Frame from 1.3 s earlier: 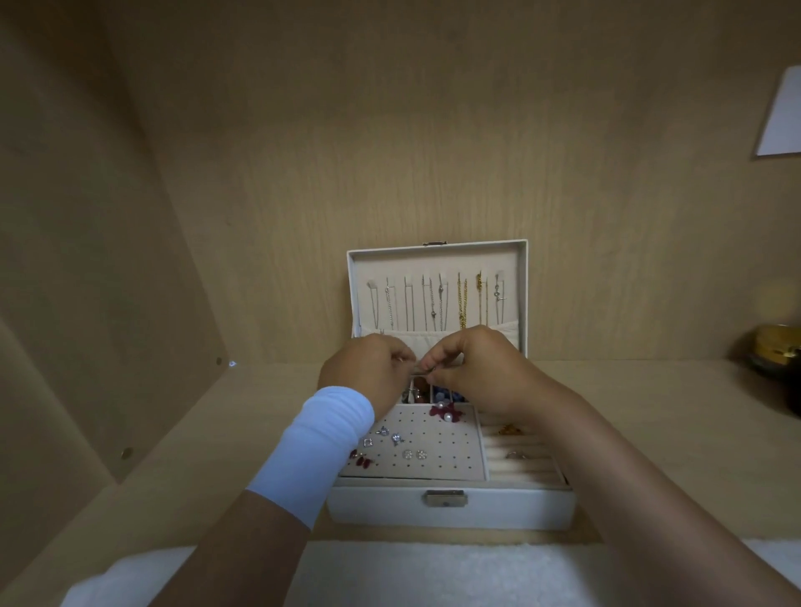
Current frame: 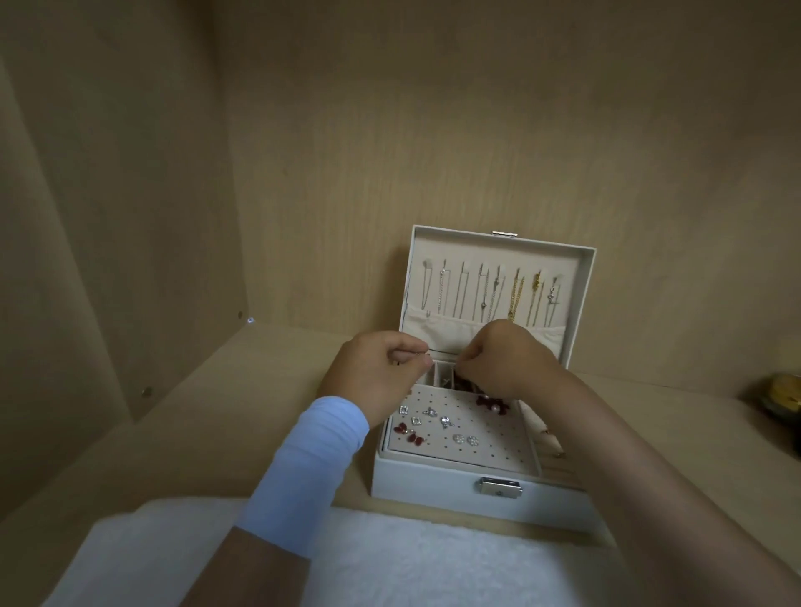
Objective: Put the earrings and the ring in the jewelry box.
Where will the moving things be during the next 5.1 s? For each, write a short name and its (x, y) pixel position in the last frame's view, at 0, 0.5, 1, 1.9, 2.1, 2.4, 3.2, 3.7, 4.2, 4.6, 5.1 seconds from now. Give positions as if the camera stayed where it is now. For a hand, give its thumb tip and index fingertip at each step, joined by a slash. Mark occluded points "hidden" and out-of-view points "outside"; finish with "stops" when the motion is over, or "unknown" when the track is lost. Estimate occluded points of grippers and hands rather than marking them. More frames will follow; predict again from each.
small gold stud earring: hidden (427, 353) (446, 347) (427, 364) (416, 386) (410, 391) (422, 399) stops
heart-shaped dangling earrings: hidden hidden hidden hidden hidden hidden hidden (601, 464) (612, 465) (646, 416) (554, 354)
left hand: (429, 354)/(431, 346) (422, 351)/(421, 336) (436, 345)/(447, 349) (404, 357)/(409, 362) (409, 383)/(413, 385) (406, 385)/(412, 385) (438, 358)/(447, 357) (637, 415)/(629, 422) (613, 416)/(622, 411) (653, 419)/(650, 403) (558, 354)/(551, 341)
right hand: (465, 364)/(466, 375) (449, 351)/(443, 358) (448, 366)/(448, 339) (432, 362)/(427, 358) (423, 383)/(418, 382) (414, 392)/(411, 390) (502, 358)/(489, 356) (625, 454)/(620, 454) (612, 462)/(621, 460) (656, 409)/(649, 411) (560, 342)/(560, 338)

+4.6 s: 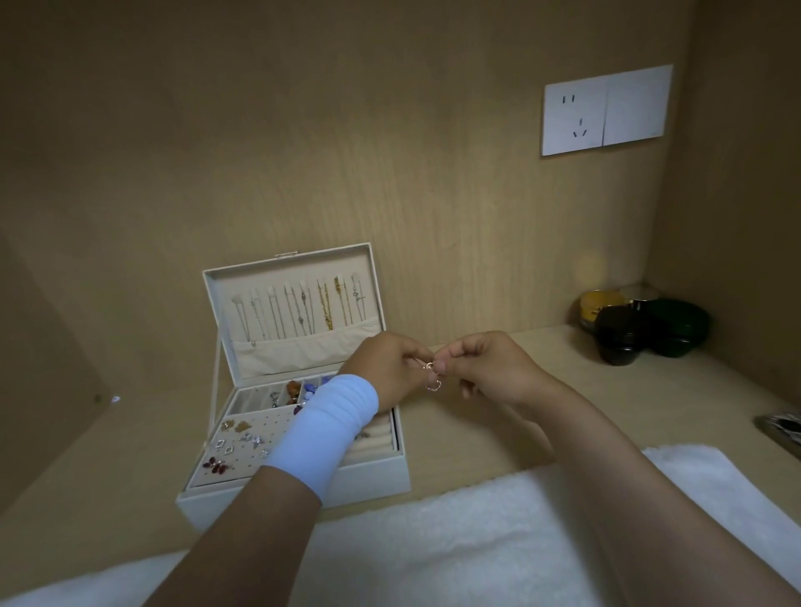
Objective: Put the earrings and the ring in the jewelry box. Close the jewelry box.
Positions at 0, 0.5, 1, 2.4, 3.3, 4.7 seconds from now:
white jewelry box: (294, 395) (294, 395) (294, 395) (293, 398) (281, 444) (90, 415)
heart-shaped dangling earrings: (432, 375) (327, 351) (234, 382) hidden hidden hidden
left hand: (437, 376)/(438, 362) (333, 349)/(326, 340) (212, 369)/(205, 349) (245, 287)/(242, 247) (246, 482)/(256, 443) (112, 426)/(110, 391)
right hand: (437, 367)/(435, 369) (328, 339)/(326, 336) (243, 369)/(242, 372) (348, 263)/(332, 238) (374, 456)/(349, 426) (145, 436)/(168, 381)

